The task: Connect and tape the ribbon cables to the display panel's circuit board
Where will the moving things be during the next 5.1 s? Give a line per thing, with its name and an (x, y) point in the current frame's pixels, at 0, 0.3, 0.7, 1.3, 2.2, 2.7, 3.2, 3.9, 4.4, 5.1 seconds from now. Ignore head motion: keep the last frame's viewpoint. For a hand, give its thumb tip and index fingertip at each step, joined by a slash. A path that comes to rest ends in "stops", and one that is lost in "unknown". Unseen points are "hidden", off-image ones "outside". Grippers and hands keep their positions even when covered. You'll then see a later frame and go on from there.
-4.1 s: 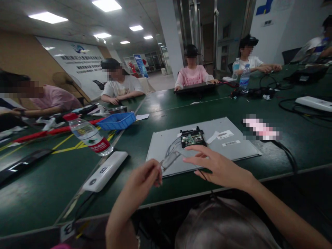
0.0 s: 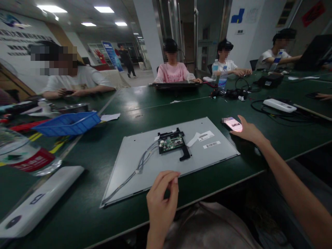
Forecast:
left hand: (175, 180)/(181, 178) (176, 180)/(181, 177) (177, 180)/(183, 178) (179, 179)/(184, 177) (184, 181)/(190, 177) stops
right hand: (232, 131)/(239, 116) (232, 131)/(241, 115) (232, 131)/(240, 116) (231, 132)/(238, 115) (231, 132)/(234, 115) (231, 132)/(235, 117) (249, 132)/(245, 121) (253, 135)/(248, 126) (256, 138)/(248, 132) (255, 139)/(247, 132)

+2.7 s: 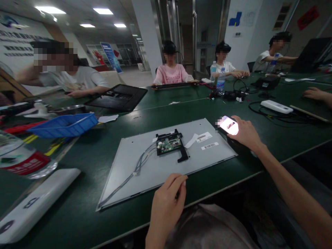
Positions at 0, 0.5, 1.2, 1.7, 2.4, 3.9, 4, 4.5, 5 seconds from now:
smartphone with lit screen: (228, 125) (233, 131) stops
white flat ribbon cable: (192, 140) (192, 140) (192, 140) (192, 140) (192, 140) (192, 140) (192, 140) (192, 140) (187, 145)
left hand: (182, 183)/(189, 180) (184, 183)/(190, 181) (184, 183)/(190, 179) (184, 183)/(190, 179) (183, 183)/(189, 180) (183, 184)/(190, 180) (183, 184)/(190, 180) (178, 176)/(184, 174) (152, 143)/(154, 140)
right hand: (229, 134)/(233, 118) (247, 133)/(243, 123) (251, 136)/(246, 128) (253, 139)/(246, 134) (252, 140)/(245, 133) (239, 141)/(242, 127) (241, 140)/(244, 127) (214, 138)/(207, 131) (187, 149)/(183, 146)

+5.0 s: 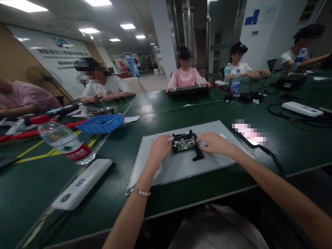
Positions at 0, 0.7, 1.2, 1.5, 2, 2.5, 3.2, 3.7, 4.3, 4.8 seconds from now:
white flat ribbon cable: (202, 143) (203, 144) (207, 143) (210, 138) (207, 139) (190, 135) (200, 130) (201, 132) hidden hidden
left hand: (170, 140)/(171, 137) (173, 142)/(174, 139) (173, 142)/(175, 138) (174, 141)/(175, 138) (171, 141)/(174, 139) (168, 142)/(172, 139) (167, 143)/(172, 137) (167, 144)/(172, 138) (178, 143)/(177, 133) (184, 151)/(179, 135)
right hand: (202, 148)/(198, 145) (202, 147)/(198, 142) (209, 140)/(206, 138) (215, 134)/(211, 135) (205, 135)/(201, 130) (187, 136)/(185, 134) (200, 128)/(196, 129) (200, 133)/(199, 132) (193, 128)/(192, 129) (189, 134)/(187, 135)

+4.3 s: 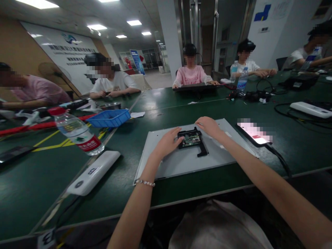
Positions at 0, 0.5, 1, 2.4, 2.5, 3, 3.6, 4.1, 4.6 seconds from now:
left hand: (182, 138)/(181, 129) (188, 146)/(183, 131) (188, 146)/(183, 131) (188, 146)/(183, 130) (188, 145)/(184, 129) (204, 152)/(209, 148) (205, 155)/(208, 149) (171, 133)/(174, 129) (169, 137)/(172, 135)
right hand: (198, 124)/(196, 126) (193, 130)/(191, 131) (194, 130)/(191, 130) (210, 137)/(209, 137) (209, 141)/(207, 140) (209, 144)/(207, 143) (210, 145)/(208, 146) (208, 139)/(207, 141) (208, 139)/(206, 141)

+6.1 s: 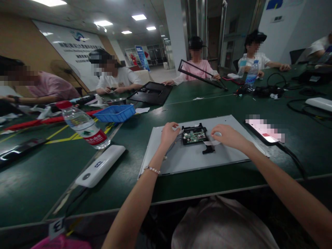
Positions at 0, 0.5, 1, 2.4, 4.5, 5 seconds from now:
white flat ribbon cable: (212, 142) (211, 143) (213, 141) (212, 142) (206, 147) (206, 147)
folded eyeglasses: hidden hidden hidden hidden (189, 241) (121, 155)
left hand: (179, 128)/(179, 127) (183, 130)/(181, 129) (180, 125)/(178, 125) (210, 147)/(212, 143) outside (126, 159)/(118, 168)
right hand: (214, 136)/(211, 138) (214, 136)/(211, 138) (218, 135)/(217, 136) (216, 139)/(213, 141) (184, 234)/(185, 223) (221, 152)/(214, 142)

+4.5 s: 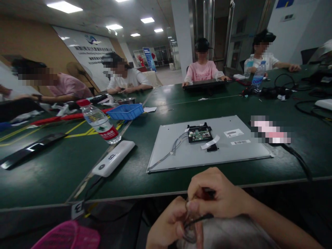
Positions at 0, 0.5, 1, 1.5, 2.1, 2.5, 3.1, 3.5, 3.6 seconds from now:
white flat ribbon cable: (211, 142) (211, 142) (211, 142) (222, 132) (205, 124) (209, 124) (215, 123) (216, 124) hidden
folded eyeglasses: (193, 220) (132, 149) (133, 149) (130, 152) (127, 157) stops
left hand: (180, 229)/(199, 239) (136, 153)/(128, 160) (135, 151)/(126, 156) (146, 142)/(139, 146) (189, 128)/(186, 129) (183, 126)/(183, 129) (185, 127)/(182, 128) (197, 140)/(192, 120) (197, 141)/(192, 121)
right hand: (190, 211)/(190, 204) (224, 148)/(218, 139) (219, 134)/(215, 132) (230, 130)/(226, 130) (202, 126)/(201, 125) (203, 122)/(201, 123) (218, 123)/(213, 122) (214, 126)/(212, 125) (214, 125)/(213, 126)

